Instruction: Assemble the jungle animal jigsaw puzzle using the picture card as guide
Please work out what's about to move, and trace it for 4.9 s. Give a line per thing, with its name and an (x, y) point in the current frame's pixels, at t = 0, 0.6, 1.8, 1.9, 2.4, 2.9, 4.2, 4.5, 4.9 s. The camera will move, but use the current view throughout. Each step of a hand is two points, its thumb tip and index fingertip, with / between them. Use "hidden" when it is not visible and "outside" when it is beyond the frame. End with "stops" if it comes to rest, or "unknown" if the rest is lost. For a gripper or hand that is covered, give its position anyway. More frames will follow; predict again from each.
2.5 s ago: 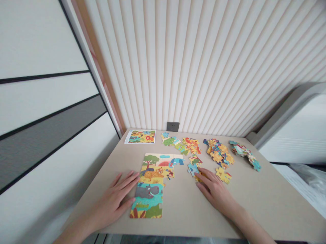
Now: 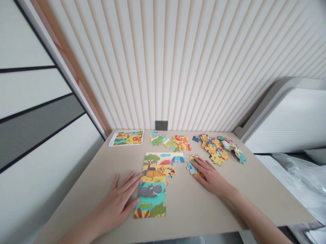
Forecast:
left hand: (136, 199)/(142, 178) (141, 162)/(146, 155) (143, 170)/(148, 160) stops
right hand: (195, 176)/(190, 163) (195, 157)/(191, 153) (193, 175)/(190, 164) (193, 176)/(190, 164) (193, 176)/(190, 166) (197, 174)/(195, 165) (195, 176)/(193, 163) (193, 176)/(193, 164) (193, 167)/(198, 172)

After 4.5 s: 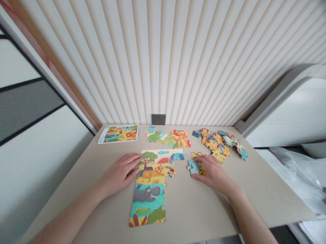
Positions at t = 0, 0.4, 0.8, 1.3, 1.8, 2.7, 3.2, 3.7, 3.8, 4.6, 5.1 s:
light blue and yellow puzzle piece: (194, 167) (194, 174) (184, 171) (185, 170) (185, 170) (179, 167) stops
yellow puzzle piece: (202, 171) (201, 180) (199, 177) (196, 173) hidden hidden hidden hidden hidden hidden hidden
right hand: (193, 175)/(194, 162) (194, 166)/(198, 171) (186, 164)/(192, 171) (188, 178)/(184, 164) (192, 170)/(184, 161) (187, 166)/(180, 165) (189, 167)/(181, 168) (189, 168)/(180, 167) (189, 167)/(180, 167) (186, 176)/(180, 169) (184, 176)/(180, 168)

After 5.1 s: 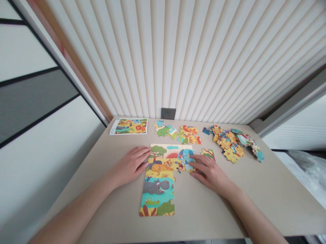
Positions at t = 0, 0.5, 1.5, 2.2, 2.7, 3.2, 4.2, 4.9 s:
light blue and yellow puzzle piece: (188, 163) (189, 164) (194, 165) (197, 168) (200, 168) (199, 168) (199, 173) (199, 173)
blue elephant puzzle piece: (159, 124) (159, 124) (159, 124) (159, 124) (159, 124) (159, 124) (159, 124) (153, 120)
right hand: (194, 173)/(189, 165) (193, 173)/(188, 163) (198, 174)/(193, 161) (201, 176)/(196, 161) (204, 178)/(199, 163) (203, 179)/(198, 163) (164, 124)/(165, 123) (151, 126)/(153, 113)

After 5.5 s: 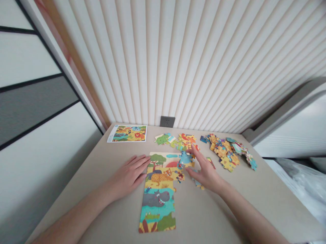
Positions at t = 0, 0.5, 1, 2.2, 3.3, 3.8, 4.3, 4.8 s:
blue elephant puzzle piece: (186, 159) (195, 168) (193, 173) (191, 173) (189, 174) (189, 174) (195, 169) (191, 171)
right hand: (188, 168)/(192, 144) (193, 173)/(192, 161) (199, 171)/(193, 164) (195, 166)/(187, 164) (189, 182)/(189, 161) (188, 183)/(189, 165) (200, 166)/(197, 163) (196, 172)/(193, 164)

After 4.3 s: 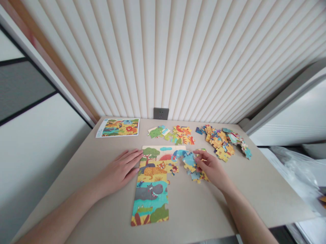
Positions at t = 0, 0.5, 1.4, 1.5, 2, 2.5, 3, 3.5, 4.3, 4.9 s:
blue elephant puzzle piece: (189, 161) (185, 163) stops
right hand: (195, 158)/(192, 155) (191, 164)/(188, 156) (189, 164)/(186, 157) (189, 164)/(186, 158) (189, 164)/(187, 159) (191, 163)/(187, 159) (196, 174)/(193, 164) (187, 174)/(182, 163) (201, 160)/(193, 152) (194, 169)/(182, 166)

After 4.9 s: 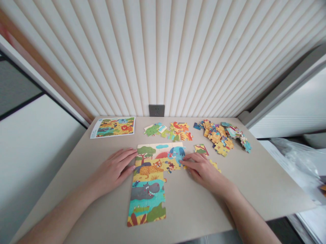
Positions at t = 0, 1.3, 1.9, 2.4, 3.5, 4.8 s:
light blue and yellow puzzle piece: hidden (196, 165) (195, 161) (191, 159) (187, 163) (186, 161)
left hand: (134, 168)/(139, 154) (134, 168)/(138, 149) (133, 167)/(137, 149) (133, 167)/(137, 149) (127, 161)/(131, 145) (127, 163)/(133, 150)
right hand: (191, 166)/(180, 163) (195, 174)/(190, 157) (193, 168)/(191, 154) (191, 165)/(186, 153) (188, 171)/(185, 152) (193, 170)/(181, 166)

